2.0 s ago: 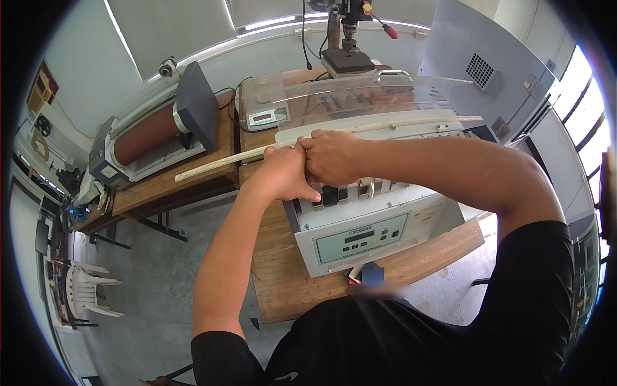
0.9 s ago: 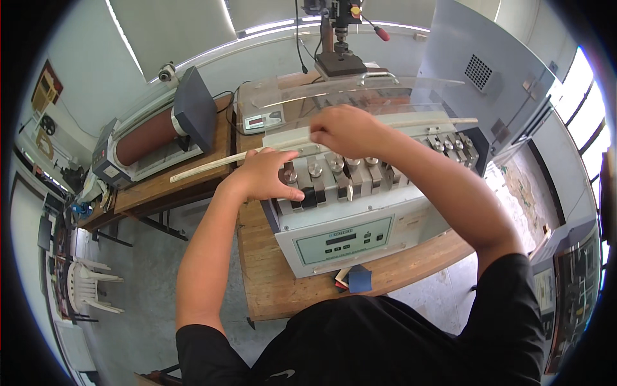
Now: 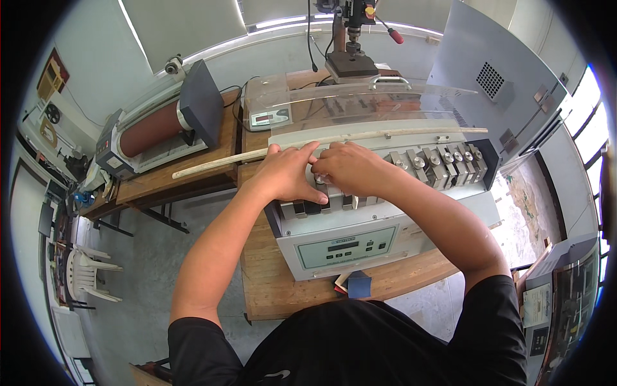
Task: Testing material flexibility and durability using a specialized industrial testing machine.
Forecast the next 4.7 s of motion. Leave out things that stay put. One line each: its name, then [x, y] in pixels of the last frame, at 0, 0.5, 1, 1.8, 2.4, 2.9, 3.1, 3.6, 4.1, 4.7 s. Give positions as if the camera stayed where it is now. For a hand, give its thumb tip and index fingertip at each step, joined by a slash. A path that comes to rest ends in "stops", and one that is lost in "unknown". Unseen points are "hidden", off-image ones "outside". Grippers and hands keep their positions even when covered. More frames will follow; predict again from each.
left hand: [321, 206]/[314, 144] [325, 204]/[310, 147] [326, 205]/[312, 143] [314, 204]/[321, 154] [316, 202]/[316, 166] [318, 203]/[314, 170] [318, 204]/[315, 171] [319, 206]/[311, 170] [322, 204]/[318, 137] [320, 206]/[317, 139]
right hand: [325, 180]/[317, 176] [338, 161]/[336, 163] [326, 180]/[326, 173] [318, 176]/[322, 164] [322, 183]/[328, 170] [329, 181]/[321, 176] [330, 180]/[324, 175] [321, 182]/[332, 172] [323, 178]/[325, 169] [320, 186]/[326, 170]

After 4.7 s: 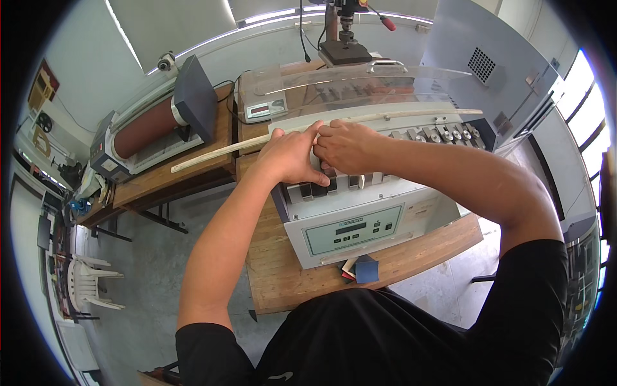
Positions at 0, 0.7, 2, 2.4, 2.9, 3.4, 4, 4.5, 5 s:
left hand: [325, 189]/[318, 123] [303, 151]/[286, 145] [310, 171]/[288, 174] [307, 169]/[288, 171] [315, 168]/[291, 169] stops
right hand: [324, 169]/[329, 154] [323, 160]/[331, 147] [323, 172]/[340, 160] [319, 165]/[342, 160] [326, 164]/[337, 150] [323, 167]/[345, 159] [329, 166]/[345, 158] [325, 164]/[340, 154] [322, 165]/[342, 160]

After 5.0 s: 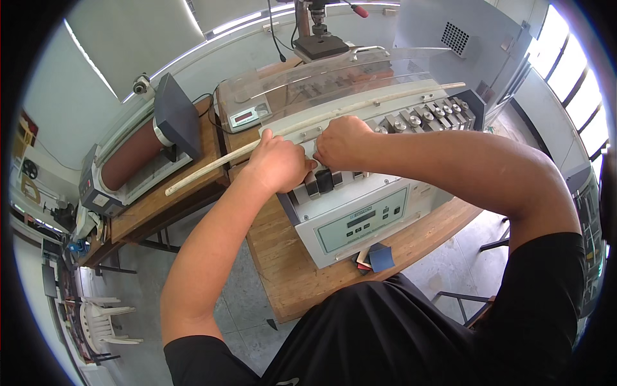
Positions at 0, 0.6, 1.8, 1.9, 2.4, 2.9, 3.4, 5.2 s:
left hand: [312, 164]/[290, 173] [308, 170]/[284, 174] [296, 185]/[277, 181] [295, 186]/[277, 181] [304, 177]/[288, 165] [331, 167]/[335, 141] [327, 141]/[332, 124] [327, 153]/[332, 129]
right hand: [320, 161]/[338, 154] [354, 112]/[367, 114] [394, 159]/[391, 144] [395, 161]/[392, 146] [395, 155]/[394, 141] [361, 136]/[348, 128] [372, 130]/[351, 110] [369, 134]/[350, 108]

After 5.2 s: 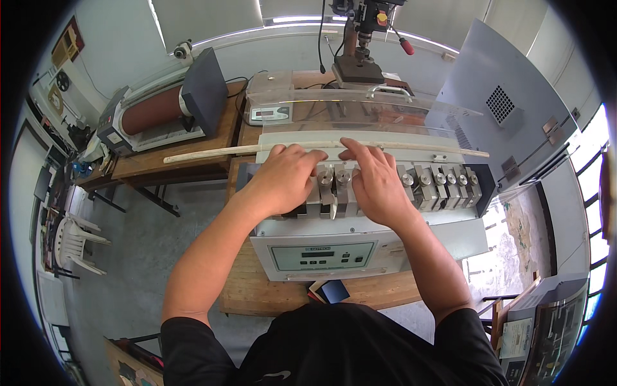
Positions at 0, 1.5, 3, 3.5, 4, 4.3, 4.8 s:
round metal clamp knob: [325, 178] [316, 188] [320, 229] [317, 223] stops
round metal clamp knob: [343, 178] [343, 177] [352, 227] stops
left hand: [307, 181]/[322, 159] [316, 206]/[320, 179] [320, 238]/[322, 229] [317, 234]/[319, 229] [322, 214]/[318, 180] [329, 212]/[317, 163] [327, 208]/[318, 158]
right hand: [354, 177]/[344, 146] [338, 185]/[336, 157] [353, 232]/[357, 226] [352, 230]/[354, 225] [357, 207]/[361, 183] [343, 205]/[336, 155] [344, 205]/[333, 157]

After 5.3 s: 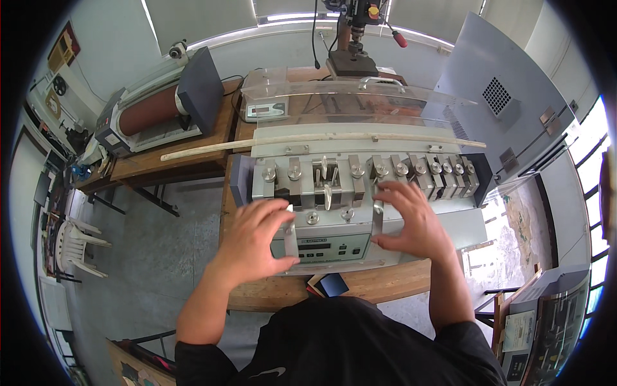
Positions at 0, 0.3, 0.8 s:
metal clamp plate: [377, 220] [373, 235] [370, 234]
left hand: [293, 259]/[292, 216] [295, 266]/[292, 229] [295, 262]/[291, 225]
right hand: [377, 236]/[377, 196] [373, 252]/[373, 219] [371, 252]/[372, 220]

